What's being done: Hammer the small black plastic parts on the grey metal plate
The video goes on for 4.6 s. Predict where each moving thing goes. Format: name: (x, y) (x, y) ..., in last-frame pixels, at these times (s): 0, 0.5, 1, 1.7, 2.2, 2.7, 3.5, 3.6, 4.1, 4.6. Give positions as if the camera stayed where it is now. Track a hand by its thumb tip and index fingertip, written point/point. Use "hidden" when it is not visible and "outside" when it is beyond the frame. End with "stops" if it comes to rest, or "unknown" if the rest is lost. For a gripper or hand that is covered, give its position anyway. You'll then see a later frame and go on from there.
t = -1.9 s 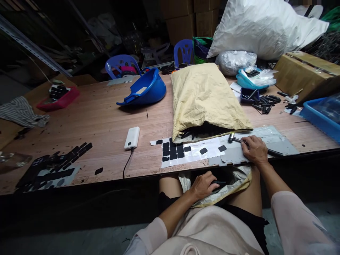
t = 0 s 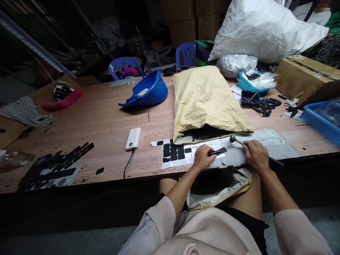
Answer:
small hammer with black handle: (253, 149) (241, 162) (236, 162) (252, 145) stops
black plastic part: (215, 152) (216, 152) (214, 152) (216, 152) (219, 183) hidden hidden hidden hidden hidden
left hand: (214, 155)/(214, 152) (215, 154)/(215, 152) (215, 155)/(215, 151) (215, 155)/(214, 152) (217, 183)/(218, 180) (211, 188)/(214, 183) (207, 150)/(207, 152) (211, 156)/(211, 159) (196, 137)/(196, 137) (194, 135)/(192, 136)
right hand: (243, 146)/(241, 143) (234, 157)/(230, 151) (228, 158)/(225, 153) (241, 143)/(240, 142) stops

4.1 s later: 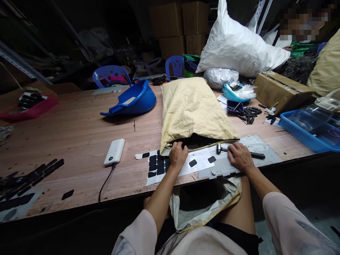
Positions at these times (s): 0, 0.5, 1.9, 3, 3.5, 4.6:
small hammer with black handle: (239, 152) (239, 152) (229, 170) (240, 155) stops
black plastic part: hidden hidden (207, 160) (207, 160) (211, 200) hidden
left hand: (185, 147)/(185, 146) (182, 145)/(181, 146) (208, 163)/(207, 160) (208, 163)/(206, 160) (212, 200)/(211, 196) (199, 160)/(197, 162)
right hand: (228, 151)/(228, 149) (229, 151)/(228, 150) (221, 164)/(219, 161) (230, 151)/(229, 149) stops

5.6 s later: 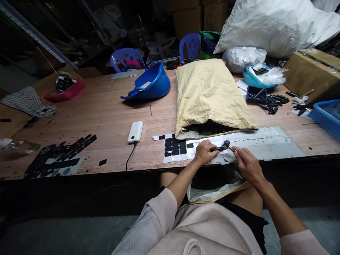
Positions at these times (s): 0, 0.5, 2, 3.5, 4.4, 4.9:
small hammer with black handle: (242, 160) (239, 160) (258, 145) (258, 146) (241, 160) (254, 151)
black plastic part: (217, 149) (217, 148) (224, 181) hidden hidden hidden
left hand: (218, 151)/(218, 148) (219, 151)/(218, 148) (224, 182)/(222, 179) (218, 151)/(217, 148) stops
right hand: (236, 153)/(231, 147) (232, 155)/(227, 146) (246, 141)/(244, 138) (246, 140)/(245, 139) (235, 156)/(228, 146) (243, 146)/(239, 139)

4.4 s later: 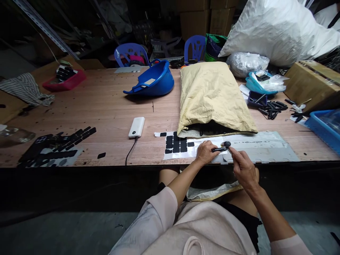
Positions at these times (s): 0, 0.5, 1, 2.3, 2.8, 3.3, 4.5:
small hammer with black handle: (240, 161) (253, 154) (257, 150) (257, 149) (256, 149) (253, 152) (244, 159)
black plastic part: hidden hidden hidden (198, 133) (218, 148) stops
left hand: (219, 152)/(218, 149) (218, 152)/(218, 149) (217, 153)/(217, 150) (199, 135)/(198, 135) (215, 151)/(217, 148) (217, 152)/(218, 149) (219, 152)/(219, 149)
right hand: (234, 157)/(228, 147) (242, 148)/(239, 141) (245, 145)/(242, 142) (245, 146)/(242, 142) (244, 145)/(242, 142) (242, 145)/(240, 144) (233, 151)/(230, 147)

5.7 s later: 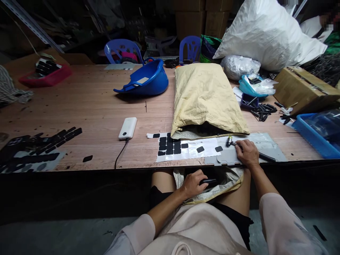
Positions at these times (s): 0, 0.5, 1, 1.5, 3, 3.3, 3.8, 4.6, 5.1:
small hammer with black handle: (249, 150) (249, 150) (249, 150) (249, 150) (235, 164) (235, 162) (249, 148) stops
black plastic part: hidden hidden hidden (195, 133) (213, 151) (213, 151) (213, 152) (203, 183) hidden
left hand: (206, 184)/(208, 181) (211, 164)/(212, 164) (195, 128)/(194, 128) (197, 136)/(196, 135) (213, 154)/(213, 151) (213, 154)/(213, 151) (213, 155)/(212, 152) (202, 187)/(201, 185) (205, 141)/(207, 143)
right hand: (236, 145)/(235, 143) (236, 145)/(235, 143) (236, 145)/(235, 143) (236, 145)/(235, 143) (224, 156)/(221, 149) (225, 155)/(221, 148) (237, 146)/(234, 144) stops

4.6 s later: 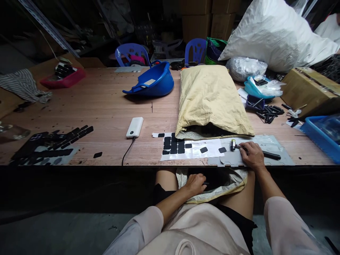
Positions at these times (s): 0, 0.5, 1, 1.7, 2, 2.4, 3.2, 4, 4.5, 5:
small hammer with black handle: (254, 151) (253, 152) (254, 151) (255, 152) (245, 160) (238, 164) (256, 151) (254, 149) stops
black plastic part: hidden hidden hidden (217, 152) (216, 152) (216, 152) (217, 151) (217, 183) hidden hidden
left hand: (204, 187)/(204, 186) (209, 142)/(210, 144) (200, 135)/(199, 135) (215, 154)/(215, 151) (215, 154)/(216, 151) (216, 154)/(217, 151) (216, 154)/(216, 151) (211, 183)/(215, 180) (212, 180)/(212, 181) (206, 132)/(204, 133)
right hand: (241, 148)/(239, 145) (241, 148)/(239, 145) (240, 148)/(239, 146) (242, 147)/(239, 145) (236, 152)/(232, 146) (229, 156)/(225, 151) (241, 146)/(238, 144) stops

